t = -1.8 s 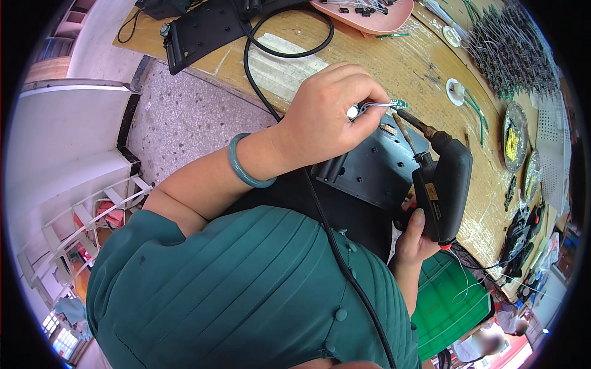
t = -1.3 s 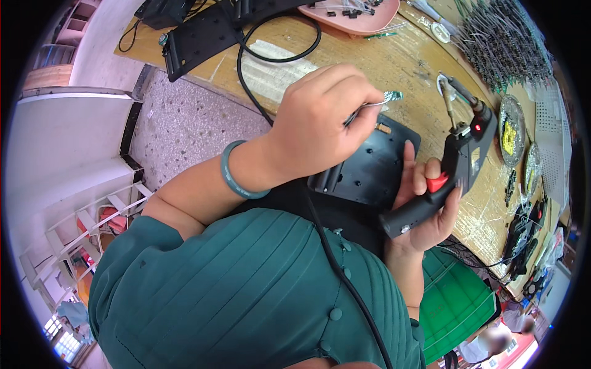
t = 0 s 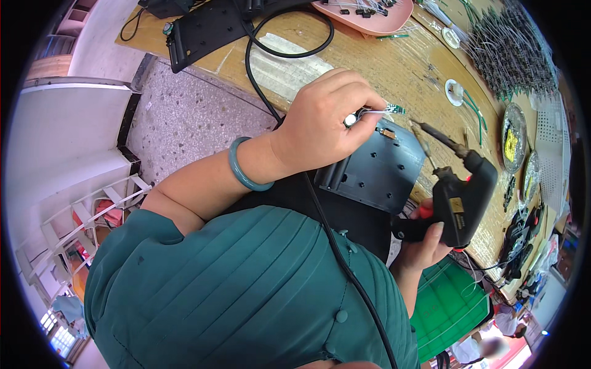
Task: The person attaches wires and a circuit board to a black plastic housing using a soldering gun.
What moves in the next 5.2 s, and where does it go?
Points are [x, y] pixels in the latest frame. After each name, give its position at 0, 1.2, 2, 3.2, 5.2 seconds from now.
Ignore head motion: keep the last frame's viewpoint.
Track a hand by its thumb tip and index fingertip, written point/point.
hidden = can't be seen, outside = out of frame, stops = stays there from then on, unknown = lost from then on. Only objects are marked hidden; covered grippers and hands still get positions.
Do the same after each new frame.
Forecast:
black soldering gun with red trigger: [457, 201] [441, 191] [437, 191] [464, 164] [439, 192]
left hand: [372, 113]/[374, 108] [372, 112]/[376, 105] [373, 112]/[376, 105] [378, 100]/[378, 97] [369, 116]/[370, 109]
right hand: [442, 225]/[442, 198] [408, 213]/[436, 193] [407, 211]/[423, 195] [466, 188]/[452, 147] [408, 214]/[433, 194]

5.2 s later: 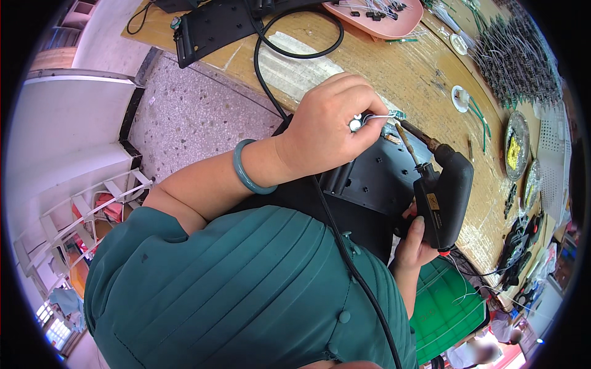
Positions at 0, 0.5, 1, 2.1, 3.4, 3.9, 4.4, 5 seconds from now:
black soldering gun with red trigger: [442, 196] [442, 197] [438, 195] [460, 182] [475, 202] [456, 197] stops
small green circuit board with wires: [396, 114] [398, 116] hidden [389, 117] [400, 116] [395, 103] stops
right hand: [410, 218]/[436, 198] [411, 218]/[437, 199] [407, 218]/[427, 199] [462, 204]/[449, 166] [459, 232]/[449, 197] [432, 221]/[433, 196] [438, 219]/[437, 193] [439, 221]/[437, 195]

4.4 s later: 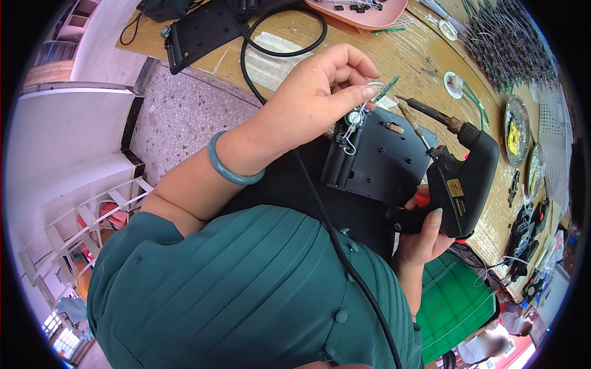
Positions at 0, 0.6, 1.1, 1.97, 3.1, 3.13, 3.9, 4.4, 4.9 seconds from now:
black soldering gun with red trigger: [459, 184] [460, 186] [472, 198] [451, 200] [450, 198] stops
small green circuit board with wires: [386, 89] [384, 91] [398, 111] stops
left hand: [376, 93]/[377, 78] [373, 95]/[375, 80] [379, 127]/[385, 110] [377, 114]/[383, 105] [376, 114]/[387, 102] stops
right hand: [438, 210]/[436, 184] [439, 212]/[436, 186] [455, 224]/[453, 194] [427, 224]/[445, 198] [418, 220]/[449, 200] [417, 220]/[449, 200] stops

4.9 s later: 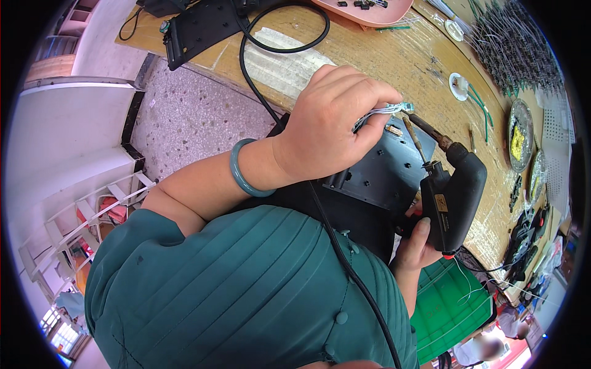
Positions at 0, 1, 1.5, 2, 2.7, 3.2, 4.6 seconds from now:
black soldering gun with red trigger: [450, 198] [469, 176] [475, 177] [474, 176] hidden hidden [458, 202]
small green circuit board with wires: [403, 108] [397, 104] [390, 106] [397, 108] [401, 112] [403, 115] [399, 104]
left hand: [378, 113]/[392, 102] [375, 104]/[380, 100] [371, 107]/[376, 104] [375, 110]/[378, 100] [375, 112]/[381, 103] [374, 113]/[381, 104] [377, 111]/[387, 84]
right hand: [416, 219]/[447, 201] [470, 202]/[461, 162] [474, 204]/[463, 169] [471, 202]/[462, 163] unknown

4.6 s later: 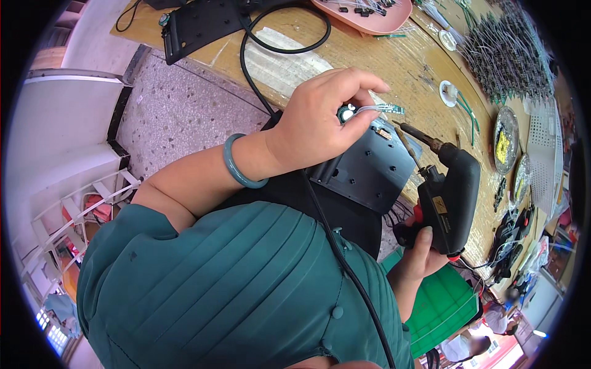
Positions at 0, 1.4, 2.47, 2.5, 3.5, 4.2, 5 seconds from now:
black soldering gun with red trigger: [445, 201] [444, 195] [473, 176] [471, 169] [464, 185] [467, 182] [460, 173]
small green circuit board with wires: [392, 109] [392, 111] [388, 111] [388, 113] [398, 131] [402, 127] [394, 129]
black plastic housing: [368, 166] [367, 166] [368, 166] [369, 167] [382, 173] [383, 171] [379, 164]
left hand: [370, 114]/[382, 89] [369, 115]/[384, 91] [368, 115]/[387, 92] [368, 116]/[388, 93] [375, 136]/[390, 122] [377, 133]/[385, 122] [374, 127]/[380, 122]
right hand: [419, 229]/[446, 202] [420, 220]/[440, 196] [464, 204]/[449, 180] [465, 198]/[450, 174] [460, 214]/[451, 182] [460, 213]/[454, 174] [455, 203]/[448, 165]

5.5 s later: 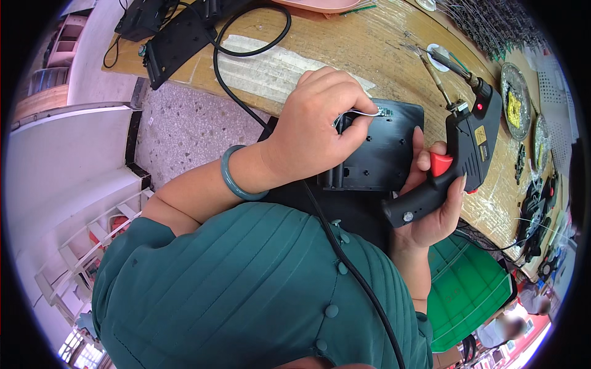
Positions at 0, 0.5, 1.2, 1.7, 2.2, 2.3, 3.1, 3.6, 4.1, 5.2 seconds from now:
black soldering gun with red trigger: [468, 144] [468, 140] [468, 139] [468, 138] [467, 141] [467, 142] [469, 142] [513, 197] [516, 187] [522, 202]
small green circuit board with wires: [383, 113] [383, 110] [382, 107] [384, 110] [382, 109] [382, 111] [383, 108] [379, 108] [369, 72] [407, 120]
black plastic housing: [371, 147] [371, 146] [371, 146] [371, 146] [371, 147] [371, 147] [371, 147] [376, 150] [379, 133] [401, 201]
left hand: [359, 114]/[366, 109] [359, 112]/[365, 107] [362, 108]/[362, 102] [359, 112]/[365, 107] [362, 111]/[363, 105] [361, 112]/[362, 106] [360, 111]/[363, 104] [358, 113]/[364, 105] [348, 76]/[347, 66] [386, 127]/[400, 108]

